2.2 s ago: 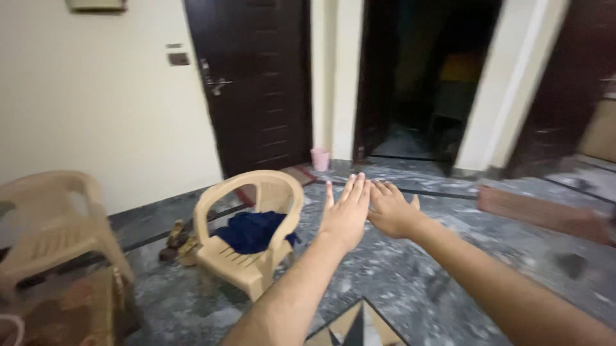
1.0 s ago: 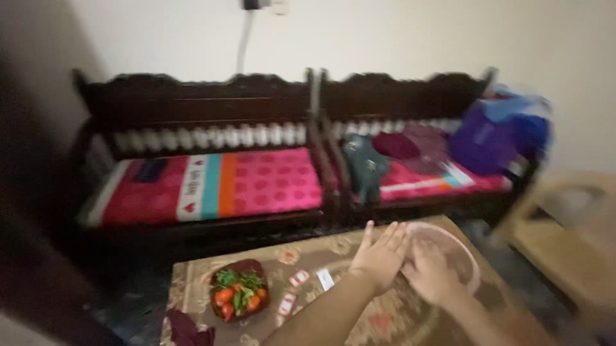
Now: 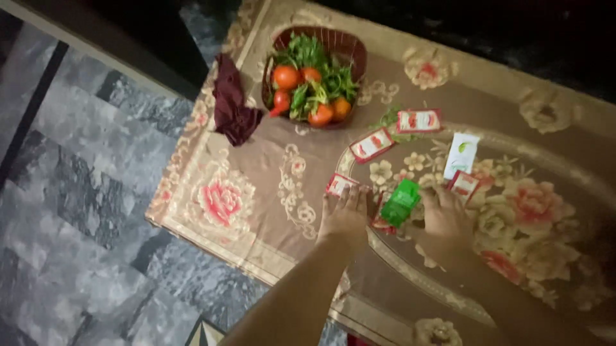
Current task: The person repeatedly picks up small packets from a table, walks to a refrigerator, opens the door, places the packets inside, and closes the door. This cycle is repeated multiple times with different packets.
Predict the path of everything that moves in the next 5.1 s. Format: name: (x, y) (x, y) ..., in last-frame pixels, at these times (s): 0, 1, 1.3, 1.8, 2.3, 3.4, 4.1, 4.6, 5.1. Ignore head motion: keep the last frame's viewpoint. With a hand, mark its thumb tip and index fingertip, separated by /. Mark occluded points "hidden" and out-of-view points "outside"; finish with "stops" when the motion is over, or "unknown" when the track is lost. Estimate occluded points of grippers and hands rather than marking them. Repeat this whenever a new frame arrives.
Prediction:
green and white sauce sachet: (400, 203) (383, 205) (390, 186) hidden hidden hidden hidden hidden hidden
left hand: (359, 219)/(361, 183) (348, 218)/(343, 179) (340, 200)/(342, 164) unknown
right hand: (399, 225)/(420, 181) (393, 198)/(393, 191) (402, 182)/(404, 175) unknown

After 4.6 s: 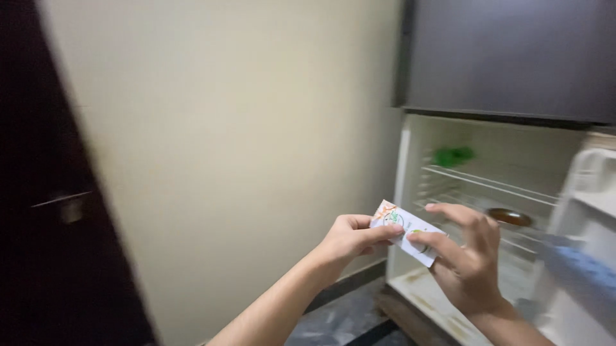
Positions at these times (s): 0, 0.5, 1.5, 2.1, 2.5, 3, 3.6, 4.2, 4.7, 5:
green and white sauce sachet: (408, 233) (497, 190) outside outside outside outside outside outside stops
left hand: (395, 230)/(395, 235) (488, 187)/(485, 191) outside outside outside outside outside outside outside unknown
right hand: (415, 247)/(415, 236) (519, 206)/(506, 192) outside outside outside outside outside outside outside unknown

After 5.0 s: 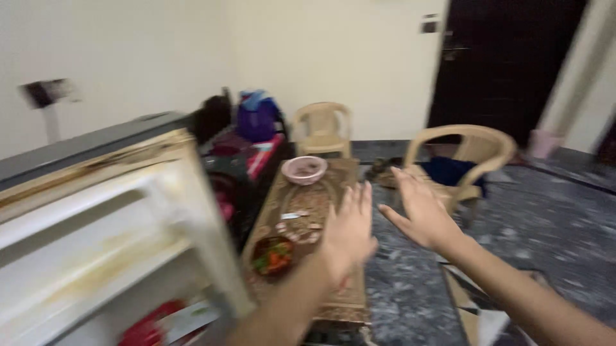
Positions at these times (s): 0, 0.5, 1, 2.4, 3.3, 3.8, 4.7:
red and white ketchup sachet: hidden hidden (283, 228) (283, 228) (283, 228) (319, 229) (264, 211)
left hand: (370, 240)/(362, 183) (489, 166)/(487, 108) (520, 163)/(526, 117) (358, 126)/(343, 116) (325, 188)/(311, 194) (325, 197)/(312, 204) (288, 151)/(288, 157)
right hand: (383, 210)/(397, 167) (497, 131)/(505, 95) (523, 151)/(535, 124) (362, 124)/(355, 113) (320, 180)/(310, 179) (319, 195)/(305, 192) (283, 144)/(281, 149)

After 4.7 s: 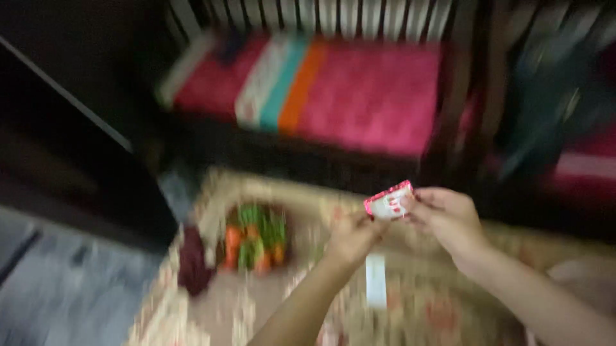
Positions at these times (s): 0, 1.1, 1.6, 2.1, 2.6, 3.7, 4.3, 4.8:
red and white ketchup sachet: (390, 202) outside outside outside outside (175, 134) hidden hidden

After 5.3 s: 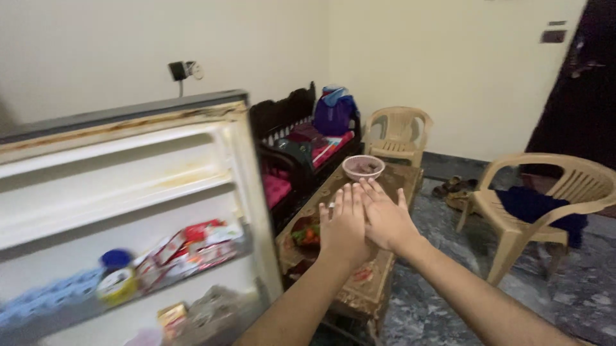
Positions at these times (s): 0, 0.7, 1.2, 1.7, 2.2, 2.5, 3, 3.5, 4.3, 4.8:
red and white ketchup sachet: hidden (342, 226) (342, 226) (342, 226) (342, 226) (342, 226) (337, 234) (326, 218) (282, 71) (272, 92)
left hand: (367, 243)/(353, 190) (432, 203)/(428, 167) (393, 188)/(389, 165) (346, 184)/(335, 181) (336, 210)/(322, 207) (332, 215)/(320, 212) (335, 212)/(316, 212) (322, 202)/(313, 207) (304, 60)/(298, 65) (309, 70)/(302, 74)
right hand: (364, 219)/(360, 184) (437, 196)/(432, 172) (394, 183)/(392, 168) (355, 176)/(349, 171) (341, 196)/(332, 193) (336, 203)/(328, 200) (334, 208)/(328, 206) (328, 192)/(325, 192) (305, 58)/(298, 61) (306, 80)/(300, 84)

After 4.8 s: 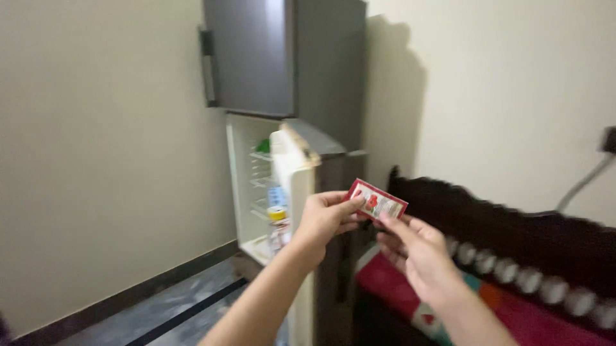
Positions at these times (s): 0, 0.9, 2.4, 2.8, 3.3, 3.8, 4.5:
red and white ketchup sachet: (376, 202) (221, 251) hidden hidden hidden hidden hidden
left hand: (360, 198)/(364, 200) (186, 249)/(196, 243) (290, 230)/(304, 218) (268, 274)/(287, 238) outside outside outside
right hand: (390, 218)/(386, 217) (222, 263)/(221, 264) (299, 244)/(312, 241) (302, 331)/(325, 332) outside outside outside

